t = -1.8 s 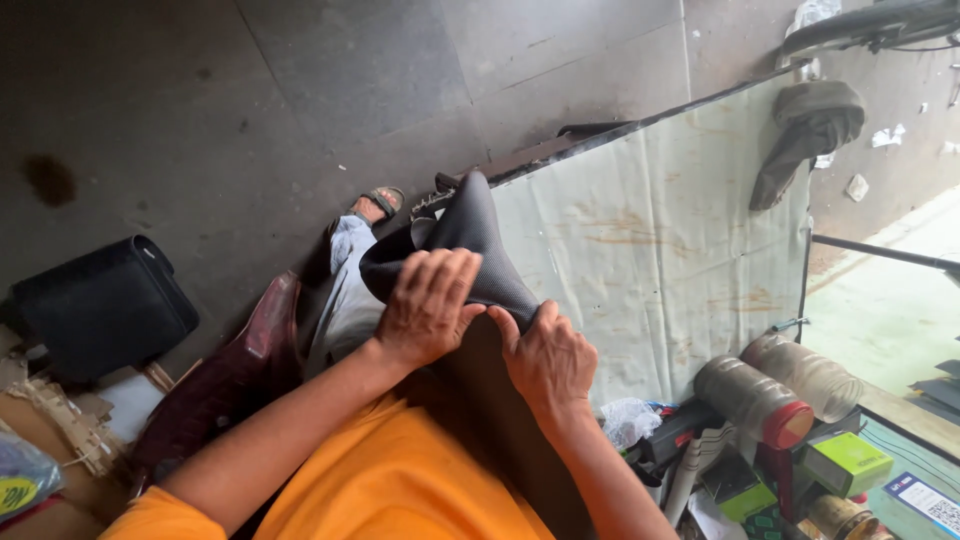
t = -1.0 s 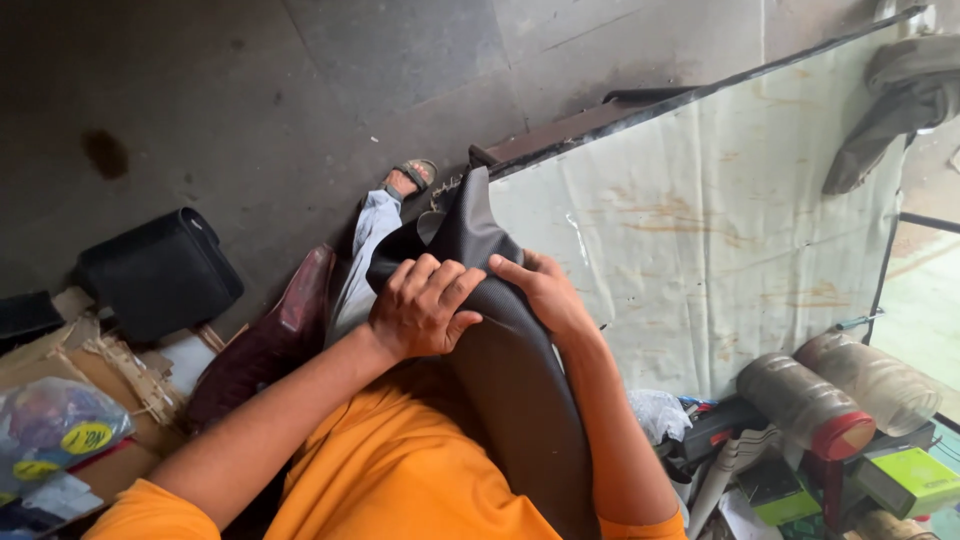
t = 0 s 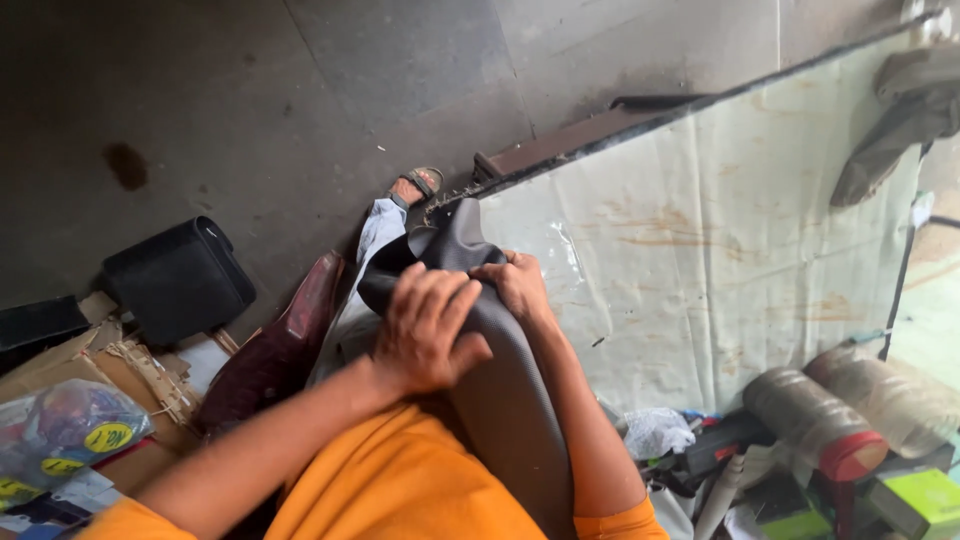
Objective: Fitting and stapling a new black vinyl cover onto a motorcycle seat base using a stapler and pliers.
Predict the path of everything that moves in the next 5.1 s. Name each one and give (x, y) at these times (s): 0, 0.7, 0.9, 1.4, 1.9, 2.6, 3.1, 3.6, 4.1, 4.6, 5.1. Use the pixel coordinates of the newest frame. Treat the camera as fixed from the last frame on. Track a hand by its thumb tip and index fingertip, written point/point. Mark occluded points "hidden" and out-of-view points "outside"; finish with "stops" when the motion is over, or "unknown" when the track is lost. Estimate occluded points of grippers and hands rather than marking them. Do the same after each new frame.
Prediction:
motorcycle seat with black vinyl cover: (502, 382) (497, 387) (496, 402) (513, 426) (701, 327) (648, 342) (635, 351) (624, 350) (609, 359) (609, 378) (612, 382)
metal staple gun: hidden hidden hidden (636, 514) (636, 514) (636, 514) (636, 514) (612, 481) (542, 536) (532, 506) (521, 506)
left hand: (497, 354)/(477, 291) (513, 346)/(477, 276) (509, 350)/(468, 288) (510, 388)/(464, 318) (550, 474)/(532, 444) (495, 457)/(516, 434) (478, 487)/(511, 451) (473, 495)/(509, 449) (471, 438)/(493, 436) (496, 482)/(508, 468) (490, 471)/(499, 454)
right hand: (476, 271)/(472, 266) (469, 271)/(473, 278) (483, 279)/(497, 291) (515, 538)/(595, 493) (719, 448)/(730, 436) (537, 459)/(572, 447) (543, 504)/(566, 497) (574, 472)/(614, 491) outside/(526, 529) (522, 510)/(523, 524) (508, 522)/(528, 522)

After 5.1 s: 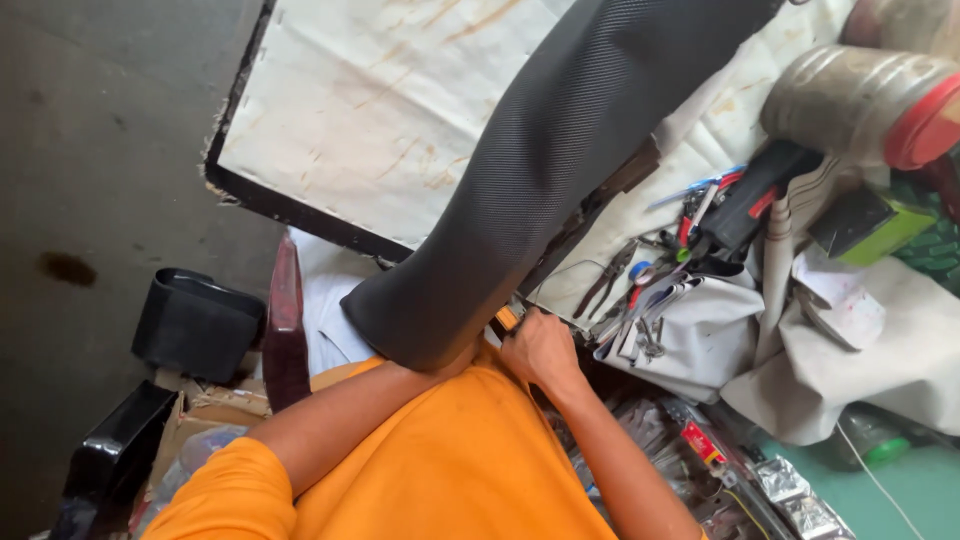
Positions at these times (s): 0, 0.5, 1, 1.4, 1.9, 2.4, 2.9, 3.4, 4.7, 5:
motorcycle seat with black vinyl cover: (547, 150) (559, 162) (517, 139) (537, 131) (540, 154) (540, 146) (584, 115) (653, 157) (632, 171) (627, 174)
metal staple gun: (509, 320) (523, 334) (539, 348) (522, 332) (494, 309) (514, 335) (588, 332) (636, 334) stops
left hand: (473, 306)/(477, 287) (443, 314)/(445, 295) (470, 316)/(472, 293) (467, 309)/(470, 283) (475, 315)/(476, 291) (472, 324)/(480, 295) (464, 364)/(478, 285) (456, 274)/(461, 246) (415, 212)/(414, 181) (413, 246)/(418, 211)
right hand: (511, 338)/(534, 328) (496, 313)/(509, 312) (529, 376)/(539, 347) (521, 355)/(520, 333) (503, 325)/(513, 327) (511, 365)/(519, 340) (563, 347)/(594, 332) (585, 287)/(563, 274) (446, 257)/(457, 257) (450, 250)/(458, 250)

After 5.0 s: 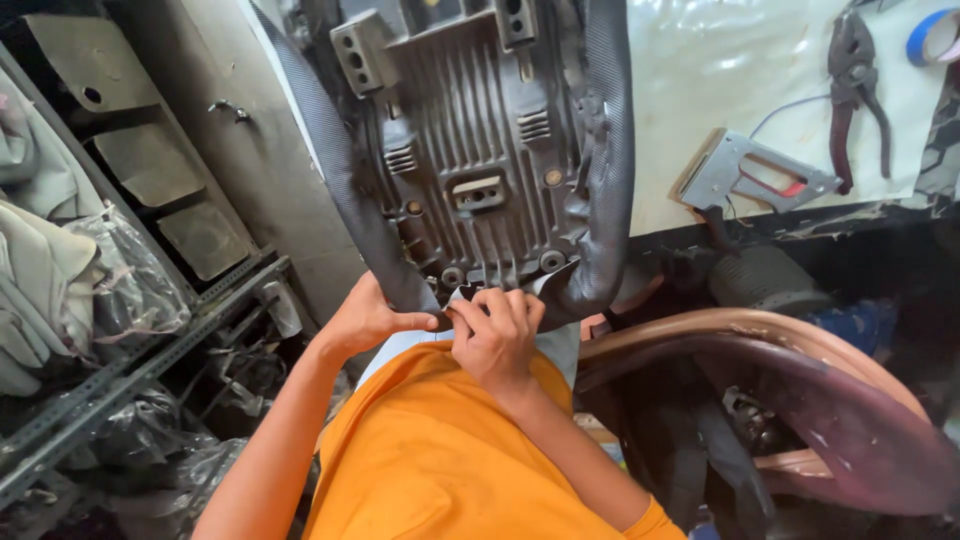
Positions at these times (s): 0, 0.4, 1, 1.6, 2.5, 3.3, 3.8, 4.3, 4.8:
motorcycle seat with black vinyl cover: (465, 112) (459, 116) (434, 98) hidden (458, 230) (413, 223) (456, 238) (500, 232) (514, 227)
left hand: (433, 325)/(424, 291) (431, 299)/(411, 277) (327, 213)/(375, 167) unknown
right hand: (455, 306)/(456, 303) (451, 327)/(454, 303) (662, 255)/(610, 231) unknown

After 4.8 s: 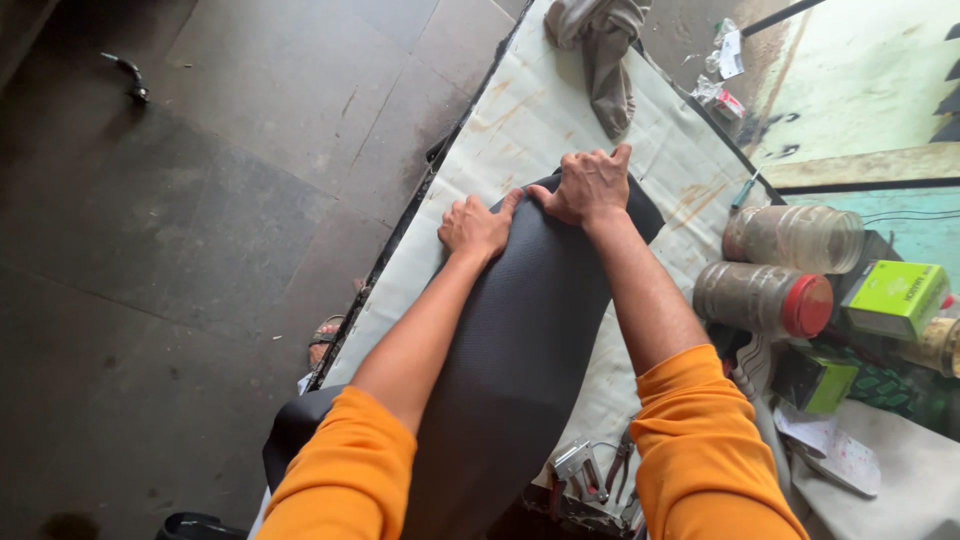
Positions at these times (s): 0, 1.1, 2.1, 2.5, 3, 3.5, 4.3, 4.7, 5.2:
motorcycle seat with black vinyl cover: (502, 360) (498, 350) (482, 384) (462, 371) (469, 347) (506, 327) (542, 346) (532, 355) (530, 358)
left hand: (523, 192)/(478, 209) (548, 243)/(536, 209) (490, 246)/(453, 251) (494, 231)/(447, 235) (612, 260)/(558, 233) (632, 257)/(570, 230) (615, 253)/(562, 256) (604, 264)/(564, 271) (633, 328)/(608, 258)
right hand: (530, 192)/(573, 179) (535, 315)/(549, 276) (492, 232)/(508, 216) (502, 219)/(511, 192) (621, 239)/(633, 221) (494, 371)/(529, 346) (626, 281)/(633, 248) (621, 262)/(615, 257) (606, 257)/(600, 276)

